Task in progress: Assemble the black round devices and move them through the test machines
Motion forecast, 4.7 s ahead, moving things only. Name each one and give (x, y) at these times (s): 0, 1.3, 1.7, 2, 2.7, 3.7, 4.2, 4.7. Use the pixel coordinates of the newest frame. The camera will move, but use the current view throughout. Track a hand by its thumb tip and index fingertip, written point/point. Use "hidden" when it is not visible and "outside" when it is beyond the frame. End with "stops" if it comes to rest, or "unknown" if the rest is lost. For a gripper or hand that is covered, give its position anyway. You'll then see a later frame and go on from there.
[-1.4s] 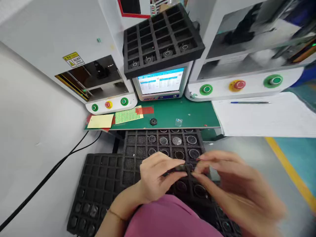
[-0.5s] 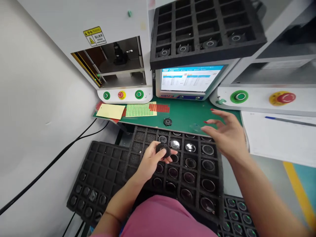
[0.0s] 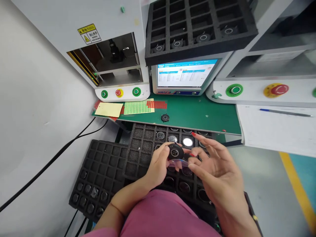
black round device: (175, 153) (147, 166) (158, 135) (160, 134) (164, 132) stops
black round device: (165, 118) (165, 118) (165, 118) (165, 118) (168, 116) (146, 184) stops
black round device: (83, 174) (83, 174) (83, 174) (83, 174) (83, 174) (83, 174) (85, 178) (111, 169)
left hand: (171, 145)/(180, 149) (148, 164)/(144, 163) (159, 136)/(161, 134) (163, 134)/(164, 133) (167, 119)/(166, 116) (137, 186)/(133, 180) (90, 176)/(87, 175) (107, 169)/(113, 165)
right hand: (191, 161)/(204, 140) (173, 165)/(176, 164) (174, 170)/(178, 167) (176, 171)/(179, 168) (177, 169)/(180, 165) unknown

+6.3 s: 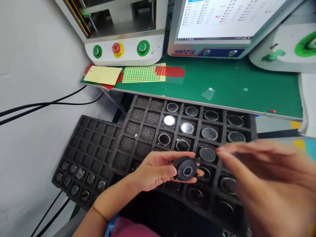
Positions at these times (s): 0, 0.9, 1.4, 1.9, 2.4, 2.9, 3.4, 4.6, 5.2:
black round device: (186, 169) (214, 229) hidden (210, 227) outside outside (211, 232) (209, 220) (190, 221)
left hand: (179, 171)/(194, 156) (195, 213)/(201, 186) outside/(243, 232) outside/(215, 193) outside/(223, 210) outside/(241, 228) outside/(219, 204) outside/(215, 195) outside/(191, 194)

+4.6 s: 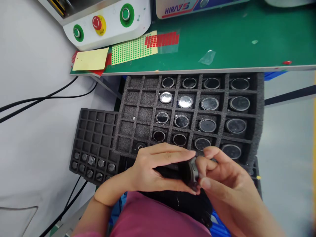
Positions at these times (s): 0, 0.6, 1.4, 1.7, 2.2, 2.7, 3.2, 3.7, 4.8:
black round device: (192, 173) (171, 181) (175, 167) (179, 166) (185, 170) (177, 118) (172, 86) (170, 51) (165, 57)
left hand: (195, 196)/(202, 154) (162, 197)/(182, 157) (182, 171)/(190, 170) (184, 172)/(197, 165) (188, 174)/(198, 161) (193, 172)/(205, 159) (173, 75)/(178, 79) (167, 49)/(161, 41) (184, 140)/(186, 138)
right hand: (197, 178)/(204, 157) (203, 213)/(194, 177) (183, 164)/(173, 151) (182, 162)/(178, 156) (185, 162)/(182, 160) (191, 162)/(190, 159) (206, 153)/(207, 146) (194, 151)/(192, 150) (202, 148)/(199, 149)

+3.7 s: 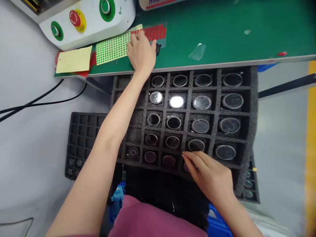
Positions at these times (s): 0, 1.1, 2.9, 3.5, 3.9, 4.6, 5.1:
black round device: (157, 48) (150, 54) stops
black round device: (106, 174) (106, 174) (106, 174) (106, 178) (96, 166) (146, 174) (162, 167)
left hand: (153, 47)/(146, 37) (174, 146)/(177, 143) (81, 150)/(83, 147) (111, 180)/(107, 176) (98, 166)/(102, 160) (152, 195)/(149, 158) (158, 194)/(156, 155)
right hand: (186, 156)/(184, 155) (193, 155)/(190, 156) unknown

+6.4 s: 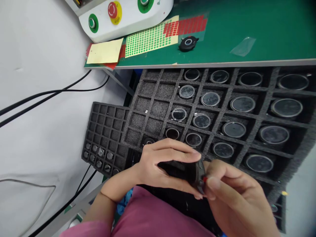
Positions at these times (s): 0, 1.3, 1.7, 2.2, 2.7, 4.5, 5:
black round device: (198, 175) (196, 162) (211, 174) (212, 173) (213, 163) hidden (186, 199)
small red sticker: (204, 179) (204, 161) (222, 178) hidden hidden hidden hidden
left hand: (202, 201)/(203, 163) (207, 163)/(204, 166) (222, 186)/(218, 183) (221, 182)/(225, 178) (224, 170)/(224, 169) unknown
right hand: (206, 174)/(208, 195) (211, 161)/(204, 148) (214, 158)/(210, 163) (217, 169)/(216, 165) (224, 156)/(214, 157) unknown

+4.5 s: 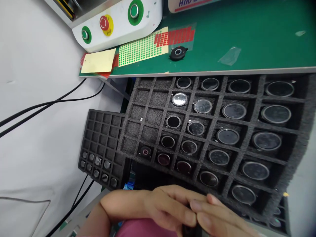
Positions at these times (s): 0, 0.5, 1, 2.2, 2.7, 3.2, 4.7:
black round device: (178, 53) (178, 53) (178, 53) (175, 44) (175, 46) (179, 37) (190, 32)
black round device: hidden (175, 214) outside (179, 77) (185, 73) (180, 76) (244, 4)

